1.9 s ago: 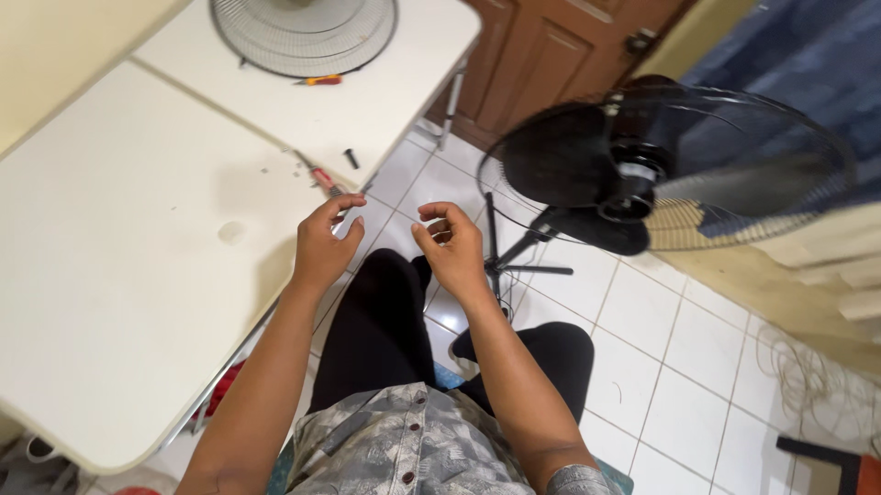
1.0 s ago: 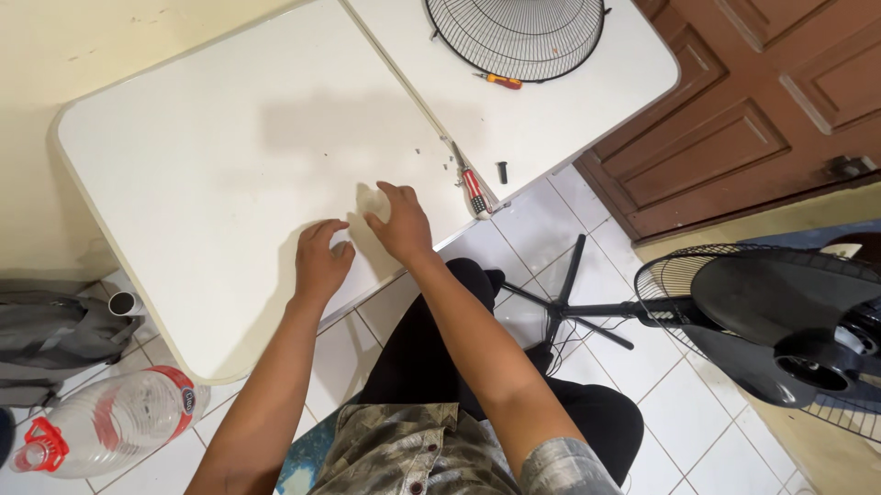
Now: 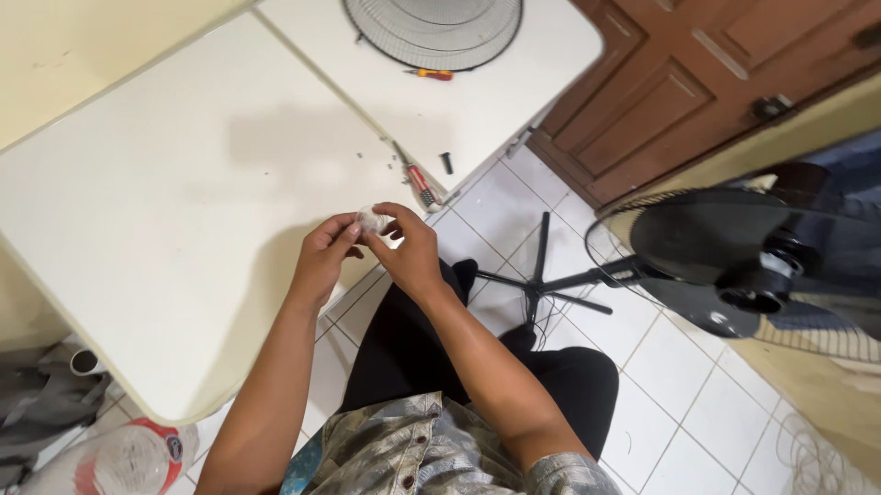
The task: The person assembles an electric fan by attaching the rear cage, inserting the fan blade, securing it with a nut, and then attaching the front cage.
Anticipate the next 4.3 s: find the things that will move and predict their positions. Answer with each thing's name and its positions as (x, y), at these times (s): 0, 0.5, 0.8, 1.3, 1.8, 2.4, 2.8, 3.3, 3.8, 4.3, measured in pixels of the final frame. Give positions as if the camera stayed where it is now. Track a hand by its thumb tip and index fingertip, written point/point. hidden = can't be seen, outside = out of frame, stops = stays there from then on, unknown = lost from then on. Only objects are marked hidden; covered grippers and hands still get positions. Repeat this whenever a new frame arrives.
clear plastic blade nut: (369, 221) (500, 243) (578, 278) (722, 348) (732, 322) (739, 317) (737, 310) (746, 312) (737, 310) (744, 315)
black three-wing fan blade: (753, 286) (753, 286) (753, 286) (753, 286) (753, 286) (734, 295) (733, 287) stops
black pedestal fan with rear cage: (771, 261) (771, 261) (771, 261) (771, 261) (771, 261) (734, 261) (732, 252) stops
left hand: (355, 225)/(364, 219) (486, 239)/(491, 238) (568, 274)/(570, 269) (631, 279)/(625, 273) (730, 320)/(746, 311) (757, 317)/(768, 301) (750, 311)/(765, 300) (748, 309)/(771, 300) (748, 310)/(761, 298) (747, 310)/(758, 299)
right hand: (364, 234)/(376, 206) (499, 257)/(523, 236) (580, 299)/(611, 280) (719, 358)/(751, 360) (729, 327)/(761, 333) (740, 322)/(765, 331) (745, 318)/(764, 321) (750, 320)/(772, 321) (745, 318)/(766, 317) (744, 325)/(778, 321)

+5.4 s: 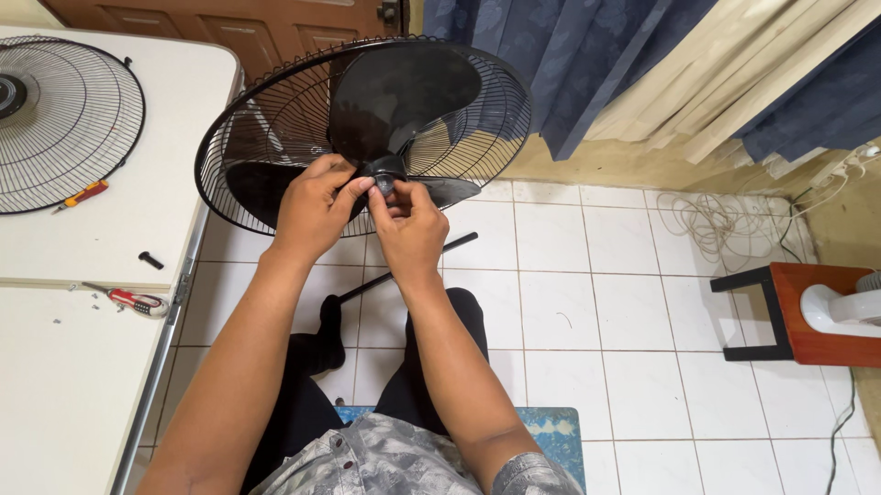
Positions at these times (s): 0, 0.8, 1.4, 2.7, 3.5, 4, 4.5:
right hand: (373, 190)/(391, 185) (368, 189)/(389, 189) (374, 188)/(389, 194) (370, 195)/(388, 195) (377, 181)/(375, 215) (364, 193)/(386, 183) (370, 187)/(392, 202)

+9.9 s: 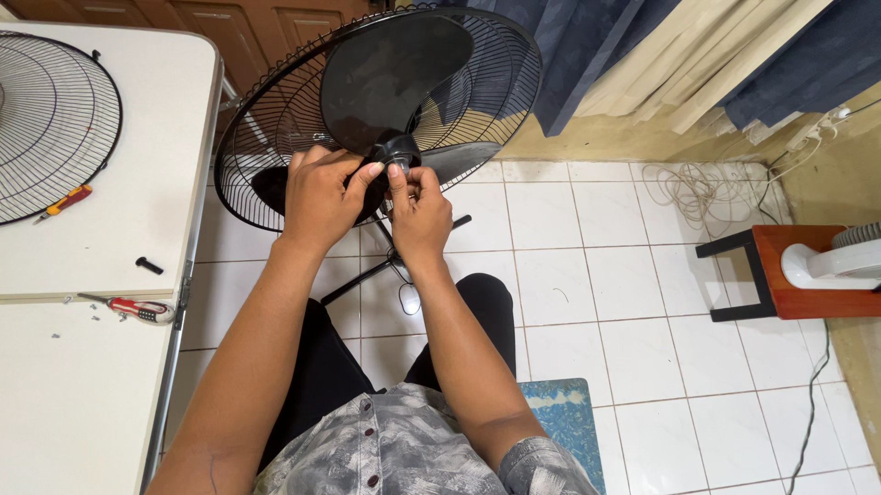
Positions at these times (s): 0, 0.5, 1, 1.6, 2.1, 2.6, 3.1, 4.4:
right hand: (392, 167)/(397, 184) (392, 168)/(399, 185) (392, 168)/(401, 185) (393, 169)/(402, 184) (393, 169)/(401, 182) (387, 181)/(405, 179) (389, 176)/(397, 162) (418, 164)/(441, 151)

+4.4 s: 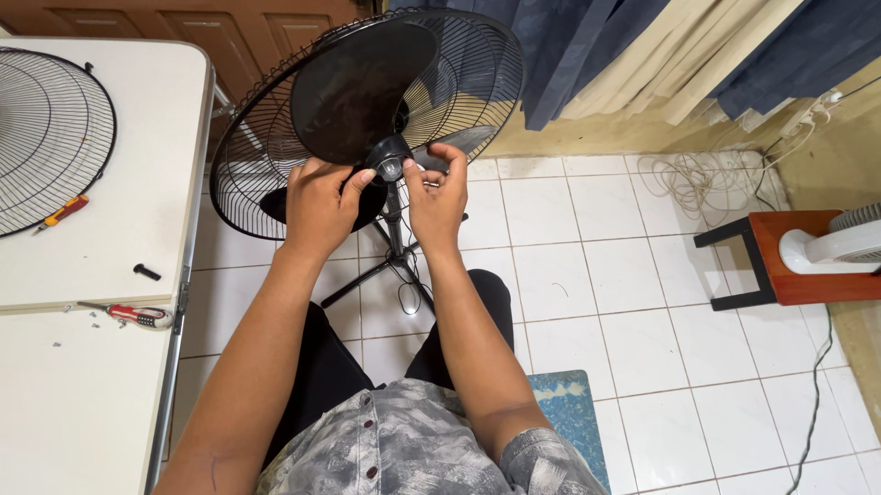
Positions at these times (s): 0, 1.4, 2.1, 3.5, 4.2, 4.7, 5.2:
right hand: (407, 161)/(429, 148) (390, 171)/(412, 160) (387, 174)/(412, 161) (394, 168)/(413, 163) (389, 170)/(415, 162) stops

